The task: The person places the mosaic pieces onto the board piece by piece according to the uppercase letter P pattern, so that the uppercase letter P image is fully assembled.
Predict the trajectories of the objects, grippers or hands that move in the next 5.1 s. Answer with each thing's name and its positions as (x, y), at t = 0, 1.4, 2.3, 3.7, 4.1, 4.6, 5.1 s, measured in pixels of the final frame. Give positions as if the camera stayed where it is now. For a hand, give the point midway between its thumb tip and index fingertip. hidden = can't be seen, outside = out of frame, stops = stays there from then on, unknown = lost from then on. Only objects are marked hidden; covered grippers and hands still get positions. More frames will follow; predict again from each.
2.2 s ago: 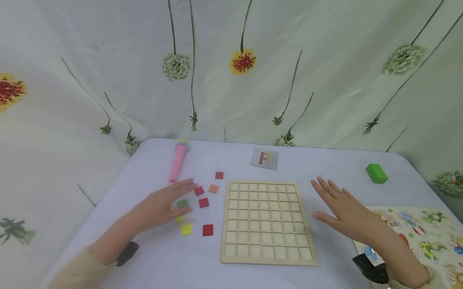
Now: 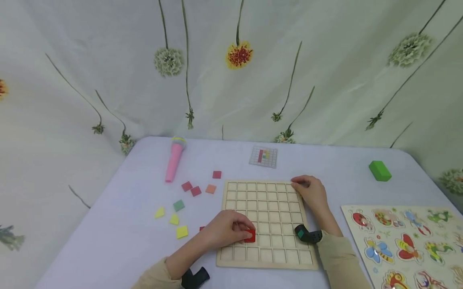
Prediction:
red square tile: (202, 229) (205, 232) (249, 220) (252, 228) stops
red square tile: (196, 191) (196, 191) (196, 191) (196, 190) (198, 192) (249, 207) (251, 216)
left hand: (243, 232) (198, 224) (239, 216) (188, 192) (191, 191) (240, 202) (244, 212)

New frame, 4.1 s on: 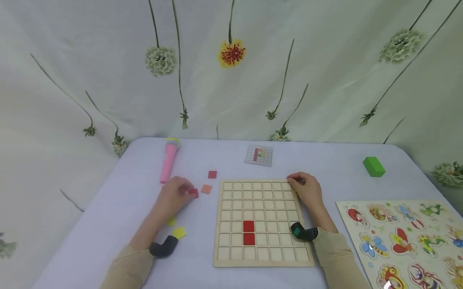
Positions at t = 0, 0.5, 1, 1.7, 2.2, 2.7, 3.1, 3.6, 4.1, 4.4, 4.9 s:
red square tile: (193, 193) (245, 206) (248, 215) stops
red square tile: (182, 187) (182, 187) (182, 187) (182, 187) (186, 188) (187, 189) (234, 195) (248, 206) stops
red square tile: (212, 174) (212, 174) (212, 174) (212, 174) (212, 174) (212, 174) (212, 174) (212, 174) (212, 174) (213, 175) (239, 185)
left hand: (186, 192) (236, 201) (240, 211) (177, 186) (178, 187) (179, 189) (222, 191) (239, 201) unknown

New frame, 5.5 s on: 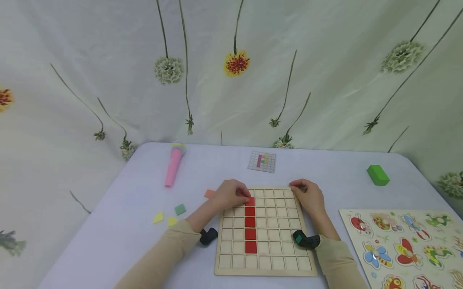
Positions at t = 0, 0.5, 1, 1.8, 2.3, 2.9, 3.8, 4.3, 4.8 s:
orange square tile: (209, 193) (209, 193) (210, 193) (259, 200) stops
green square tile: (180, 210) (180, 210) (180, 210) (180, 210) (180, 210) (180, 210) (234, 203) (262, 221) (261, 222)
left hand: (240, 199) (208, 189) (201, 193) (250, 197) (244, 194) (175, 204) (223, 203) (252, 217) (214, 210)

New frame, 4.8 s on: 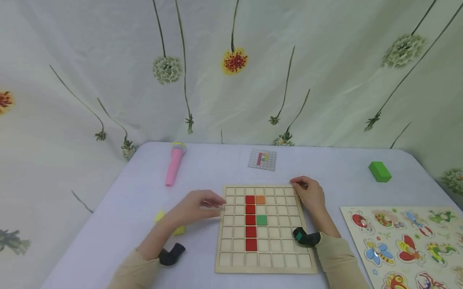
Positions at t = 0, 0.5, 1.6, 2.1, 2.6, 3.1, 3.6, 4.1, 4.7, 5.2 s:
yellow square tile: (179, 230) (178, 231) (263, 203) (273, 209) stops
yellow quarter-circle tile: (159, 216) (159, 216) (159, 216) (159, 216) (159, 216) (159, 216) (159, 216) (163, 219) (171, 218) (172, 216)
left hand: (214, 209) (171, 231) (249, 200) (262, 205) (261, 207) (256, 203) (162, 204) (152, 217) (162, 215) (164, 215)

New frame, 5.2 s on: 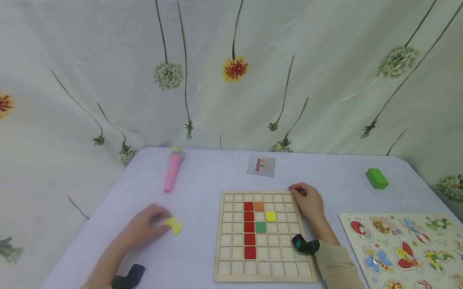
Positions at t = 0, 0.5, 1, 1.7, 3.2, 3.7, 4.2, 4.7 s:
yellow quarter-circle tile: (170, 222) (169, 222) (207, 195) (269, 206) stops
yellow quarter-circle tile: (177, 228) (177, 228) (177, 228) (177, 228) (177, 228) (177, 224) (188, 221) (266, 221)
left hand: (162, 221) (162, 222) (201, 196) (260, 203) (182, 217) (173, 225) (181, 220) (255, 219)

